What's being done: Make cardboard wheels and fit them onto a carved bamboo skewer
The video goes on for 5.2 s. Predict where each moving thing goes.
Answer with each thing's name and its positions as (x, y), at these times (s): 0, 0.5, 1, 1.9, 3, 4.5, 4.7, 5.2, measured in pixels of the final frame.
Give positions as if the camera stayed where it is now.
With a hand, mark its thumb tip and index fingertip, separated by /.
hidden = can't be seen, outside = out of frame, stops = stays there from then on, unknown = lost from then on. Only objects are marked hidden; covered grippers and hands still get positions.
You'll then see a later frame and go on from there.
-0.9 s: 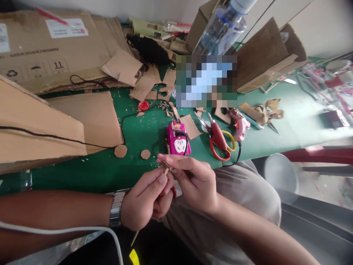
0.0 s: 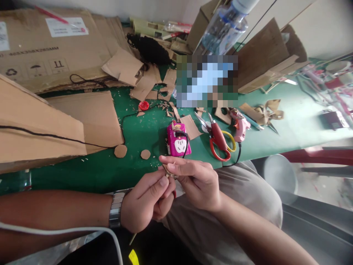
bamboo skewer: (152, 205) (153, 200) (154, 203) (153, 198) (157, 178) (162, 180) (162, 179) (161, 175)
round cardboard wheel: (168, 171) (171, 165) (171, 176) (170, 168) (164, 164) (167, 170) (167, 168) (165, 165)
round cardboard wheel: (145, 155) (145, 155) (145, 155) (145, 155) (145, 155) (181, 138) (181, 137) (177, 134)
left hand: (167, 174)/(165, 196) (169, 171)/(166, 192) (168, 186)/(164, 208) (168, 174)/(166, 194) (164, 166)/(161, 187) (167, 172)/(164, 193) (167, 170)/(163, 191) (166, 166)/(163, 186)
right hand: (173, 171)/(165, 168) (176, 167)/(172, 165) (179, 176)/(171, 178) (176, 171)/(167, 167) (179, 164)/(169, 157) (184, 141)/(174, 131) (184, 140)/(174, 130) (181, 135)/(173, 129)

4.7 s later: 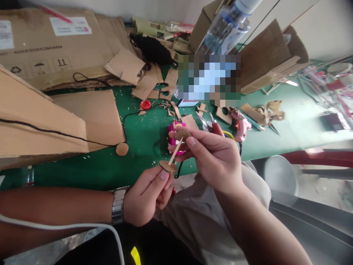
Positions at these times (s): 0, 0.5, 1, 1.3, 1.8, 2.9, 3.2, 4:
bamboo skewer: (163, 177) (163, 173) (162, 173) (162, 173) (163, 175) (168, 179) (172, 186) (169, 184)
round cardboard wheel: (168, 166) (167, 163) (166, 163) (167, 164) (167, 165) (175, 171) (179, 178) (180, 172)
round cardboard wheel: (183, 135) (179, 132) (178, 131) (177, 131) (178, 134) (198, 146) (207, 155) (202, 147)
left hand: (169, 168)/(165, 188) (168, 164)/(165, 184) (168, 163)/(164, 184) (168, 163)/(164, 184) (169, 165)/(163, 186) (179, 172)/(168, 196) (179, 179)/(168, 201) (181, 169)/(166, 190)
right hand: (186, 138)/(176, 129) (183, 133)/(175, 127) (182, 134)/(175, 126) (181, 136)/(175, 127) (180, 137)/(170, 129) (198, 149)/(193, 143) (209, 160)/(204, 149) (203, 149)/(199, 141)

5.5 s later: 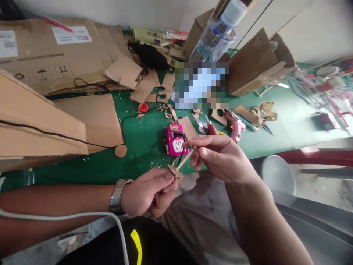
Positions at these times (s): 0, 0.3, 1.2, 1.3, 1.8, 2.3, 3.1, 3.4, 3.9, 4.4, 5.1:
bamboo skewer: (167, 183) (168, 184) (173, 187) (175, 188) (171, 184) (175, 187) (165, 178) (163, 180) (163, 181) stops
round cardboard wheel: (175, 172) (177, 175) (180, 178) (182, 181) (178, 177) (183, 182) (173, 165) (172, 166) (172, 167) stops
round cardboard wheel: (194, 148) (195, 153) (205, 161) (207, 165) (201, 164) (206, 166) (185, 145) (184, 144) (183, 146) (183, 147) (183, 149)
left hand: (177, 171)/(165, 190) (179, 175)/(167, 194) (184, 179)/(168, 194) (185, 181)/(168, 196) (183, 178)/(172, 196) (185, 180)/(168, 195) (175, 164)/(164, 183) (173, 164)/(163, 184) (174, 165)/(163, 184) (173, 165)/(163, 184) (174, 168)/(163, 187)
right hand: (197, 151)/(189, 142) (198, 159)/(192, 147) (208, 170)/(197, 155) (207, 174)/(196, 159) (197, 170)/(190, 160) (206, 180)/(196, 158) (187, 148)/(183, 143) (184, 148)/(182, 142) (185, 147)/(181, 144) (185, 148)/(180, 145) (185, 149)/(180, 147)

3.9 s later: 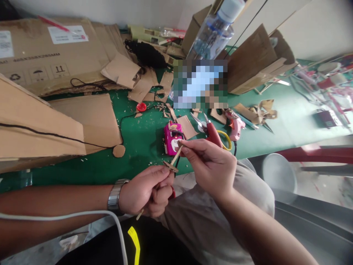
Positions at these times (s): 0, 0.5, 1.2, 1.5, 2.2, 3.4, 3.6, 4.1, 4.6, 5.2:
round cardboard wheel: (181, 145) (181, 146) (181, 148) (181, 149) (181, 149) (185, 146) (186, 149) (183, 153) (181, 155) (180, 156)
right hand: (184, 147)/(179, 144) (183, 147)/(178, 144) (183, 148)/(178, 146) (183, 149)/(177, 146) (182, 148)/(177, 145) (184, 149)/(179, 131) (184, 149)/(176, 134) (184, 152)/(172, 144) (182, 154)/(171, 146) (181, 155)/(170, 147)

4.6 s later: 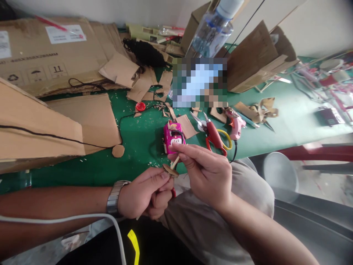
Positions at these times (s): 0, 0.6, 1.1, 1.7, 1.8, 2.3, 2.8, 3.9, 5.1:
bamboo skewer: (161, 184) (161, 184) (159, 178) (160, 172) (161, 172) (166, 174) (169, 182) (179, 190) (180, 219)
round cardboard wheel: (170, 171) (170, 172) (167, 165) (165, 166) (165, 166) (167, 173) (166, 185) (174, 192) (172, 218)
round cardboard wheel: (180, 155) (179, 156) (171, 161) (167, 162) (167, 163) (170, 171) (170, 183) (178, 191) (175, 218)
left hand: (171, 169)/(161, 189) (171, 169)/(161, 189) (169, 162)/(159, 182) (167, 162)/(158, 183) (167, 164)/(157, 185) (168, 170)/(161, 191) (173, 187)/(161, 205) (179, 198)/(161, 207) outside/(159, 228)
right hand: (181, 153)/(170, 146) (180, 154)/(169, 147) (171, 164)/(168, 147) (173, 164)/(170, 165) (173, 168)/(169, 167) (170, 184)/(170, 165) (185, 193)/(174, 192) (175, 186)/(175, 182) (163, 165)/(147, 168)

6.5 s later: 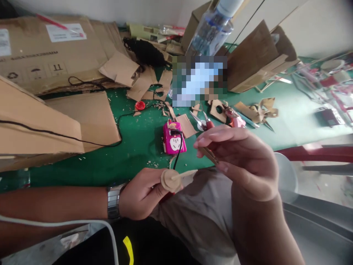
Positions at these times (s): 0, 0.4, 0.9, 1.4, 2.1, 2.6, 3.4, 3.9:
round cardboard wheel: (170, 181) (173, 181) (176, 178) (178, 181) (176, 178) (177, 179) stops
round cardboard wheel: (173, 179) (176, 178) (178, 175) (180, 179) (179, 176) (179, 177) stops
round cardboard wheel: (210, 155) (216, 160) (213, 154) (206, 158) (208, 160) (203, 160) stops
left hand: (173, 186)/(181, 195) (175, 185)/(183, 195) (177, 178)/(182, 194) (179, 181)/(183, 197) (179, 177)/(183, 193) (180, 178)/(184, 194) stops
right hand: (218, 168)/(215, 141) (227, 172)/(212, 141) (220, 158)/(206, 143) (210, 152)/(195, 158) (216, 139)/(202, 160) (209, 139)/(193, 156) (206, 144)/(190, 159) (206, 150)/(190, 168)

